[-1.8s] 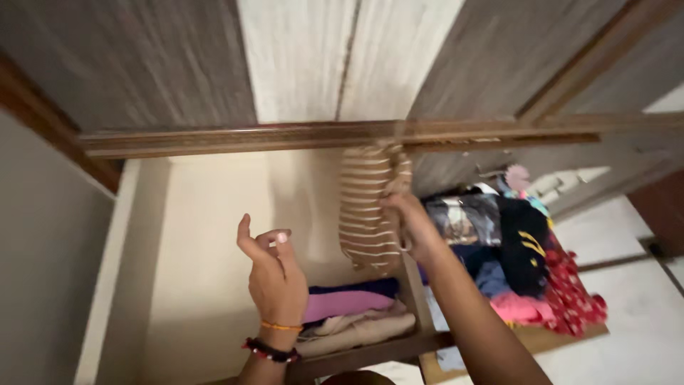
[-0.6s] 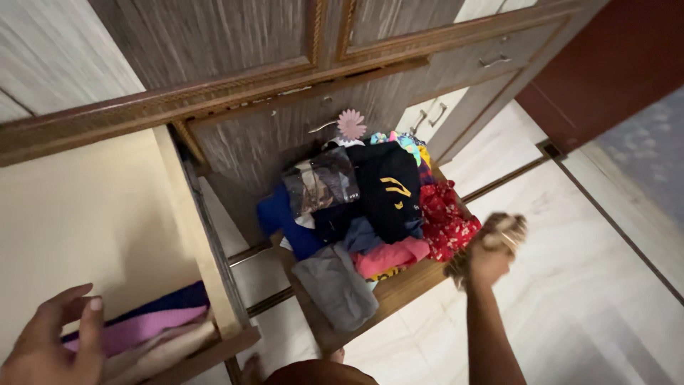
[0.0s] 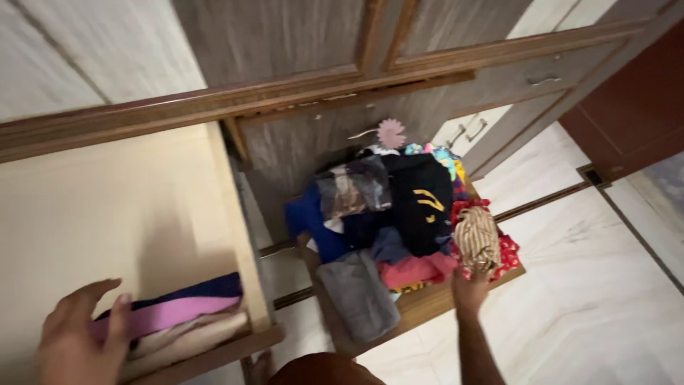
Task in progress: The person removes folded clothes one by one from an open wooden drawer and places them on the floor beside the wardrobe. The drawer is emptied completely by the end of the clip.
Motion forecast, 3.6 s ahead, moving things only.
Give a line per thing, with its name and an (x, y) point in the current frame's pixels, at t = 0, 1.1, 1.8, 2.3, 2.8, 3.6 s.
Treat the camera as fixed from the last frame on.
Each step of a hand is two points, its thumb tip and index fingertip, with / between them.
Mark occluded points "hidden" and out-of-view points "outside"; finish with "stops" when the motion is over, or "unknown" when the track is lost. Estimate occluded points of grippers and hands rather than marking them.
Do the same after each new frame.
navy and pink striped garment: (176, 309) (160, 292) (406, 309) (558, 257) (470, 257) (470, 257)
cream patterned garment: (187, 338) (187, 338) (187, 338) (187, 338) (187, 338) (185, 314)
left hand: (123, 299)/(111, 287) (31, 308)/(10, 295) (46, 304)/(21, 295) (53, 306)/(23, 304) (43, 312)/(0, 303) (24, 308)/outside
right hand: (455, 261)/(474, 251) (190, 287)/(180, 271) (441, 317)/(429, 304) (518, 272)/(560, 259) (431, 280)/(444, 259) (195, 348)/(159, 327)

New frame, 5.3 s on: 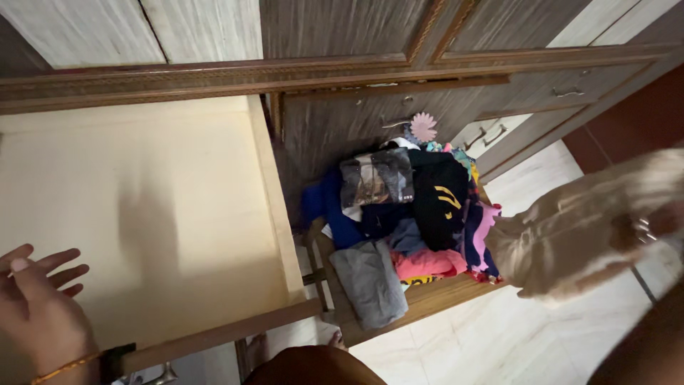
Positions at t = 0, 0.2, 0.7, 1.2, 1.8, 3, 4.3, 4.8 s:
cream patterned garment: (588, 230) (511, 197) (443, 189) stops
left hand: (16, 261)/(25, 251) (20, 260)/(32, 251) (37, 254)/(52, 250) (5, 332)/(7, 320) outside (45, 379)/outside (37, 366)/(29, 375) (13, 377)/outside
right hand: (678, 166)/(679, 146) (536, 152)/(531, 133) (470, 167)/(453, 156) (233, 367)/(234, 304) (305, 319)/(305, 294) (120, 203)/(125, 168) (56, 323)/(15, 308) (6, 383)/(2, 369)

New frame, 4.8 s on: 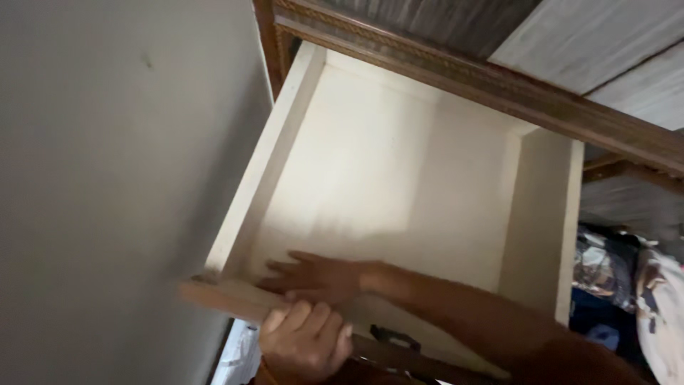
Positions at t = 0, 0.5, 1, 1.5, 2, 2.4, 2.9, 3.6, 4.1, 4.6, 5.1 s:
cream patterned garment: (663, 315) (663, 315) (663, 315) (663, 315) (663, 315) (663, 315) (663, 315) (663, 315) (678, 331) outside outside
left hand: (347, 322)/(333, 323) (360, 329)/(344, 319) (459, 221)/(499, 232) (520, 201)/(521, 197) (512, 266)/(481, 331) (415, 287)/(415, 315) (478, 378)/(483, 363) (472, 367)/(478, 366) (468, 362)/(473, 360) (620, 361)/(623, 360) outside
right hand: (295, 297)/(276, 273) (553, 263)/(502, 268) (627, 348)/(553, 248) (653, 339)/(550, 270) outside outside outside (654, 357)/(652, 346) (662, 276)/(661, 271) outside outside

